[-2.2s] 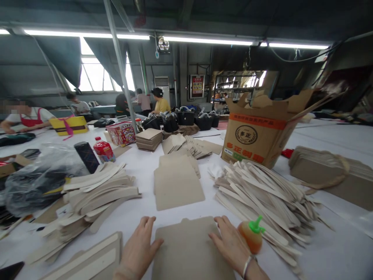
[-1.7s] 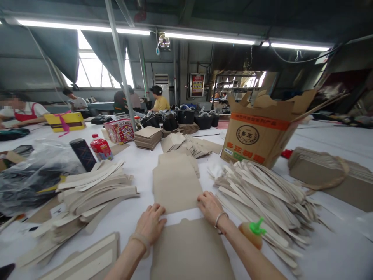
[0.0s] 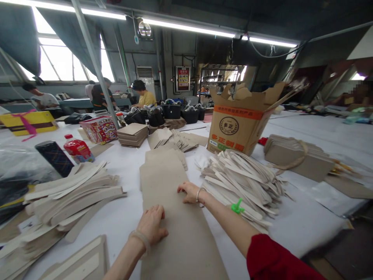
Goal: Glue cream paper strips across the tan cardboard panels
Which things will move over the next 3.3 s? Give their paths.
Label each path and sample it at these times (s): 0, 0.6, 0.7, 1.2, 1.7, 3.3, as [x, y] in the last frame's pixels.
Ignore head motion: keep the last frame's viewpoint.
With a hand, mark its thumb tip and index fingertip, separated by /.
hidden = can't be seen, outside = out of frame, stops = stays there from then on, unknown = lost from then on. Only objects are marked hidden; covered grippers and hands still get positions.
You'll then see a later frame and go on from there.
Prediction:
tan cardboard panel with tab: [181, 249] [181, 249] [181, 249] [178, 242] [180, 258] [177, 255]
tan cardboard panel: [167, 194] [167, 196] [168, 197] [170, 206] stops
left hand: [164, 232]/[164, 221] [163, 233]/[163, 223] [164, 234]/[164, 223] [146, 234]/[147, 216] [140, 248]/[143, 229] [148, 277]/[146, 252]
right hand: [179, 197]/[179, 192] [180, 199]/[182, 195] [180, 199]/[183, 196] [196, 202]/[193, 195] [208, 224]/[202, 213] [211, 250]/[207, 229]

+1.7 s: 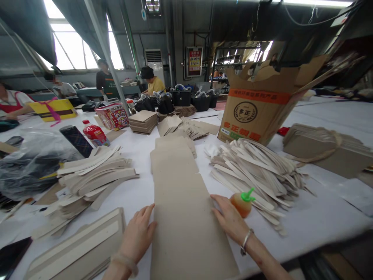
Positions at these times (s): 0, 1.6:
left hand: [152, 221]/[154, 206] [159, 244]/[157, 224]
right hand: [216, 207]/[210, 197] [217, 230]/[214, 211]

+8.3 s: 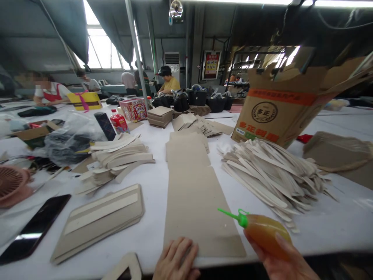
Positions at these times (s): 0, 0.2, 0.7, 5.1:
amber glue bottle with green nozzle: [265, 234] [237, 236] [205, 234] [195, 204]
left hand: [198, 270]/[198, 249] [196, 278]/[196, 252] [190, 273]/[193, 253] [164, 225]/[167, 204]
right hand: [278, 233]/[267, 220] [241, 237]/[244, 217] [200, 244]/[210, 215] [191, 212]/[198, 191]

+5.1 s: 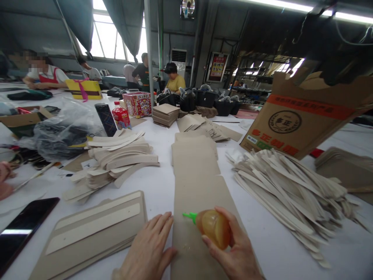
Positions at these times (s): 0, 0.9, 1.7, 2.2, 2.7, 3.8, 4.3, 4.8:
amber glue bottle with green nozzle: [213, 226] [263, 206] [247, 196] [241, 187] [208, 190] [207, 185] [249, 191] [240, 190]
left hand: [172, 248]/[176, 221] [178, 216]/[181, 203] [175, 202]/[180, 196] [170, 202]/[180, 197] stops
right hand: [208, 236]/[215, 209] [265, 208]/[275, 201] [242, 202]/[249, 186] [246, 186]/[247, 182] [205, 196]/[212, 180] [205, 187]/[214, 176] [248, 187]/[258, 189] [237, 186]/[248, 187]

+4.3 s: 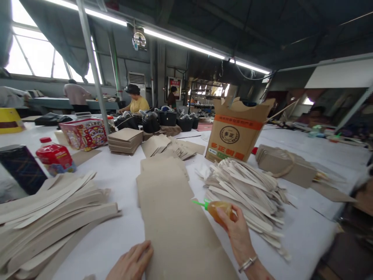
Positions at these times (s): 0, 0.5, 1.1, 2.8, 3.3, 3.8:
amber glue bottle with green nozzle: [221, 212] [213, 212] [193, 217] [239, 249] [224, 250] [196, 263]
right hand: [219, 208]/[227, 204] [210, 210]/[220, 205] [190, 216]/[200, 209] [240, 245]/[245, 238] [223, 249]/[231, 238] [192, 264]/[204, 247]

